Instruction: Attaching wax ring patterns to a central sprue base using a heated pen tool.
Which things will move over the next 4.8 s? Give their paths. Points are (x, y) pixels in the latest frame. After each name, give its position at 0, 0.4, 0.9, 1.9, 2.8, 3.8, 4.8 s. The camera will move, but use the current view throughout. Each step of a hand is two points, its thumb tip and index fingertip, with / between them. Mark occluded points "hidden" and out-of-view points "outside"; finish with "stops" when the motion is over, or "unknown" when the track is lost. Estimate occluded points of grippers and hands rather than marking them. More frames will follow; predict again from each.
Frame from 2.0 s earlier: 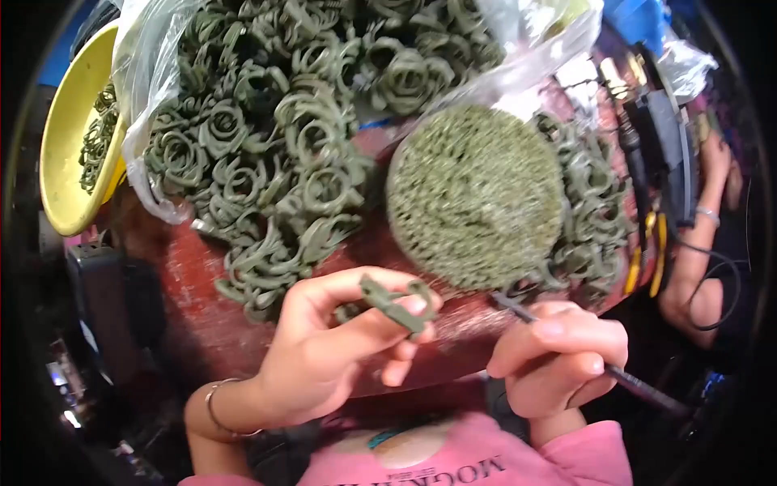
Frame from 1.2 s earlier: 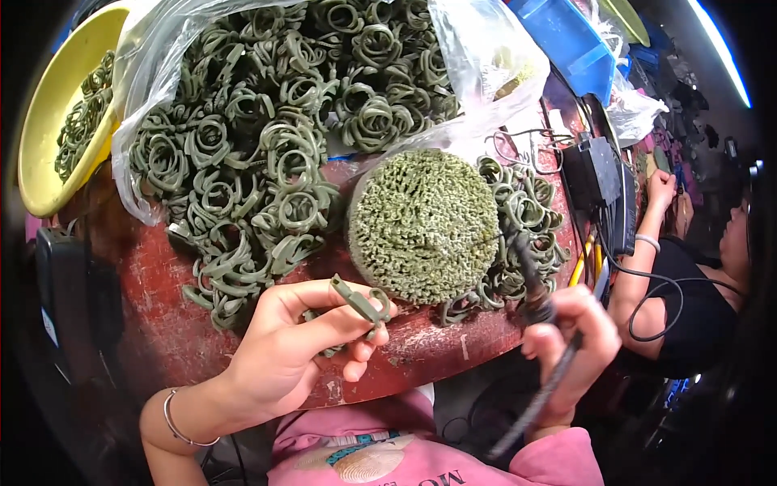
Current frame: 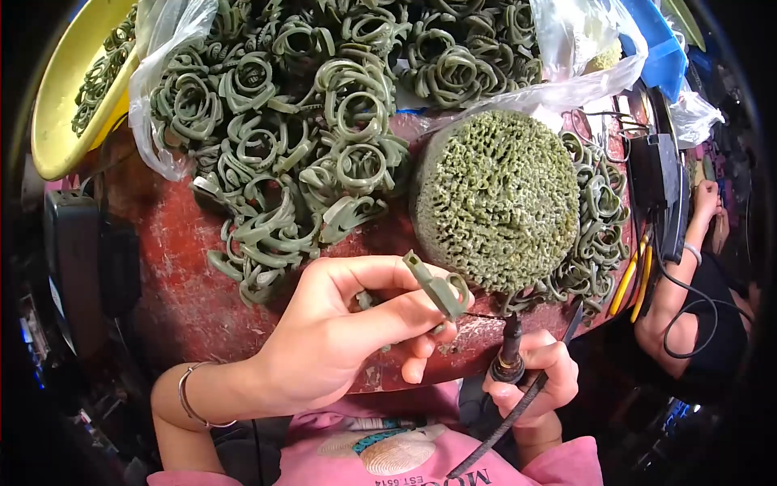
green wax ring pattern: (437, 287) (435, 288) (433, 290) (435, 292) (438, 288) (409, 298) (420, 294)
black heated pen tool: (510, 351) (509, 351) (509, 353) (512, 355) (506, 363) (550, 315) (502, 358)
thin metal scraper blade: (529, 395) (529, 394) (530, 395) (534, 393) (532, 394) (547, 381) (527, 395)
left hand: (431, 301)/(445, 292) (431, 302)/(444, 286) (429, 299)/(442, 297) (437, 296)/(448, 304) (437, 291)/(450, 295) (436, 276)/(444, 271) (437, 288)/(448, 278)
right hand: (466, 389)/(517, 362) (467, 387)/(517, 362) (466, 391)/(517, 364) (468, 393)/(517, 361) (465, 396)/(513, 363) (506, 349)/(553, 335) (458, 394)/(514, 367)

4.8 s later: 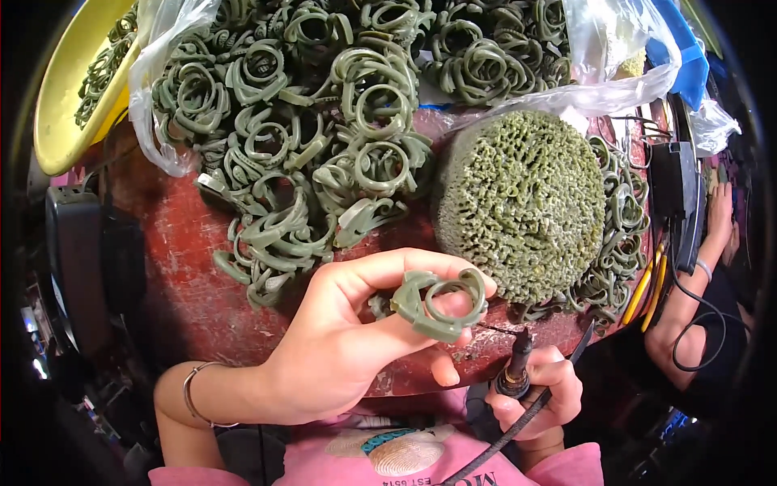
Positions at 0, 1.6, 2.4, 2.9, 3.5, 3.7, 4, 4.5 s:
green wax ring pattern: (438, 304) (441, 305) (442, 304) (444, 303) (447, 306) (441, 316) stops
black heated pen tool: (516, 368) (519, 369) (519, 372) (534, 377) (559, 349) (560, 337) (538, 377) (524, 376)
thin metal scraper blade: (537, 405) (538, 403) (540, 404) (542, 409) (557, 401) (555, 397) (546, 411) (540, 407)
right hand: (468, 400)/(526, 376) (471, 401)/(526, 378) (471, 402)/(525, 377) (475, 408)/(524, 380) (508, 381)/(555, 363) (519, 367)/(560, 358) (485, 405)/(535, 379) (474, 407)/(521, 380)

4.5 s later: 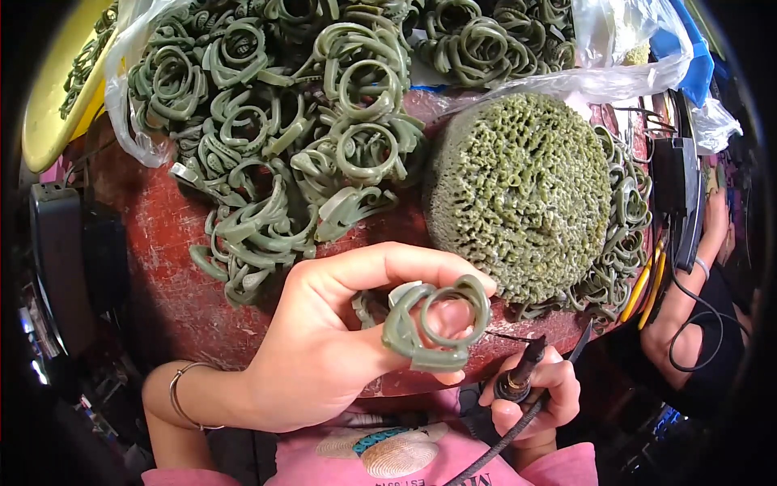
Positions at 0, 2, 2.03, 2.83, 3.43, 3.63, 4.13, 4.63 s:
green wax ring pattern: (435, 322) (435, 300) (436, 300) (437, 305) (435, 309) (434, 310) (436, 305) (445, 305)
left hand: (463, 313)/(469, 285) (440, 329)/(449, 281) (440, 329)/(450, 280) (441, 332)/(451, 283) (446, 331)/(454, 289) (447, 325)/(455, 288) (442, 334)/(451, 285) (448, 331)/(449, 279)

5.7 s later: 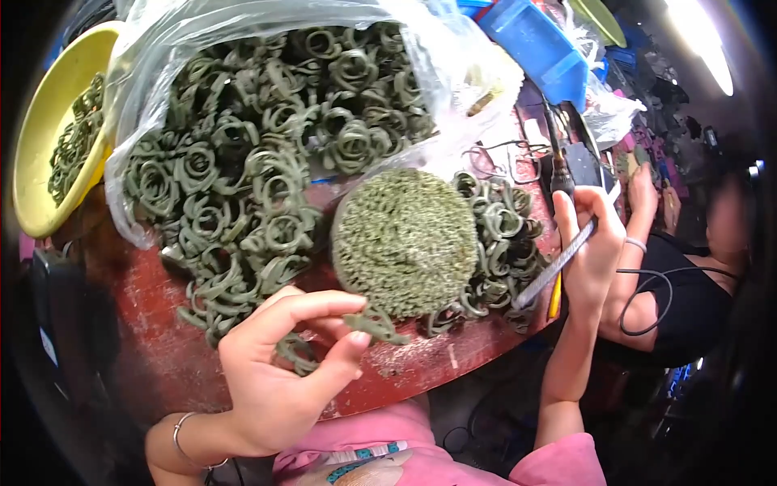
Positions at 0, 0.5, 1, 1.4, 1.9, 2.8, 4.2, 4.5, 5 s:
green wax ring pattern: (375, 326) (406, 331) (397, 325) (413, 310) (378, 323) (403, 334) (389, 333) stops
black heated pen tool: (562, 176) (544, 184) stops
thin metal scraper blade: (565, 255) (559, 239) (462, 467) (451, 468) (427, 470) (479, 375) (510, 377) (510, 374) (504, 372)
green wax ring pattern: (295, 354) (319, 371) (322, 372) (320, 347) (293, 354) (298, 365) (296, 369) (298, 367) (299, 362)
left hand: (360, 339)/(353, 300) (374, 351)/(366, 304) (360, 344)/(356, 299) (370, 336)/(375, 304) (350, 331)/(348, 304) (352, 345)/(358, 303) (372, 363)/(349, 338) (369, 361)/(355, 337) (367, 362)/(361, 336)
right hand: (561, 197)/(572, 203) (551, 196)/(557, 195) outside outside outside (400, 351)/(414, 316) (493, 389)/(483, 358) (494, 391)/(468, 358) (470, 387)/(462, 362)

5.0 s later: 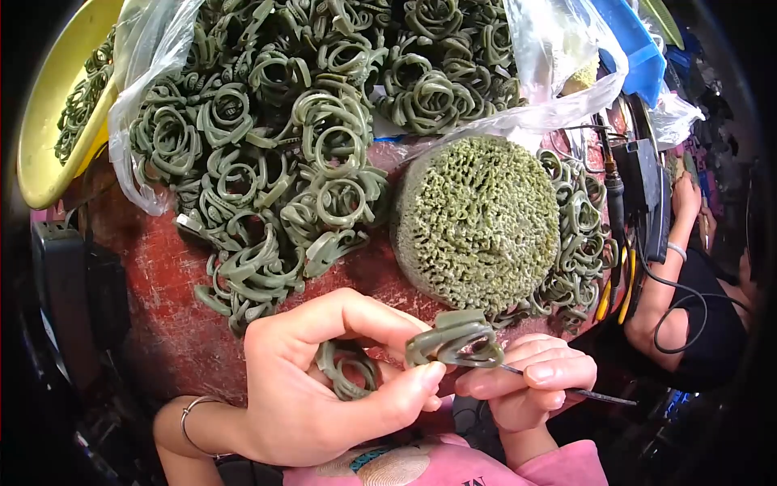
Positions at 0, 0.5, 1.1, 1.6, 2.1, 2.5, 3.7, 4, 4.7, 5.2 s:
green wax ring pattern: (455, 340) (454, 340) (478, 362) (472, 361) (488, 379) (467, 349) (465, 351) (470, 351) (469, 357) (459, 349)
thin metal scraper blade: (567, 388) (569, 380) (579, 406) (564, 397) (567, 379) (601, 342) (594, 361) (591, 364) (597, 364) (607, 369)
green wax ring pattern: (347, 368) (348, 363) (363, 375) (363, 367) (368, 382) (369, 387) (361, 378) (366, 378) (365, 378) (368, 386)
left hand: (429, 372)/(424, 340) (427, 371)/(425, 336) (442, 391)/(449, 359) (440, 383)/(440, 349) (443, 390)/(450, 360) (437, 381)/(426, 366) (443, 379)/(432, 355) (436, 374)/(424, 358) (431, 377)/(422, 359) (440, 372)/(420, 359)
right hand: (528, 399)/(527, 373) (529, 397)/(515, 367) (505, 413)/(529, 390) (501, 411)/(514, 376) (517, 396)/(508, 358) (622, 353)/(578, 326) (566, 365)/(518, 364) (605, 383)/(563, 355) (591, 388)/(540, 365) (616, 373)/(579, 346)

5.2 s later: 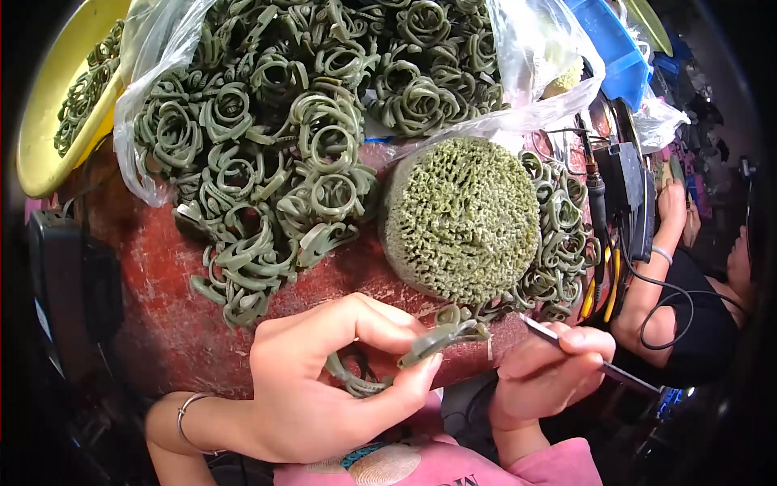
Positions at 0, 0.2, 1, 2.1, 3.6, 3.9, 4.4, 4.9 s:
green wax ring pattern: (444, 337) (448, 350) (468, 362) (435, 309) (422, 301) stops
black heated pen tool: (595, 187) (595, 187) (595, 187) (602, 183) (505, 361) (499, 357) stops
thin metal scraper blade: (591, 358) (584, 373) (582, 322) (606, 270) (512, 395) stops
green wax ring pattern: (357, 373) (363, 388) (373, 397) (352, 336) (348, 328) stops
left hand: (426, 360)/(407, 346) (418, 366)/(404, 353) (421, 384)/(439, 348) (432, 339)/(413, 336) (410, 333)/(407, 314) (409, 335)/(406, 315) (418, 325)/(404, 325) (409, 335)/(405, 314)
right hand: (600, 361)/(563, 337) (589, 382)/(555, 358) (605, 336)/(535, 334) (599, 208)/(612, 184) (447, 383)/(508, 371) stops

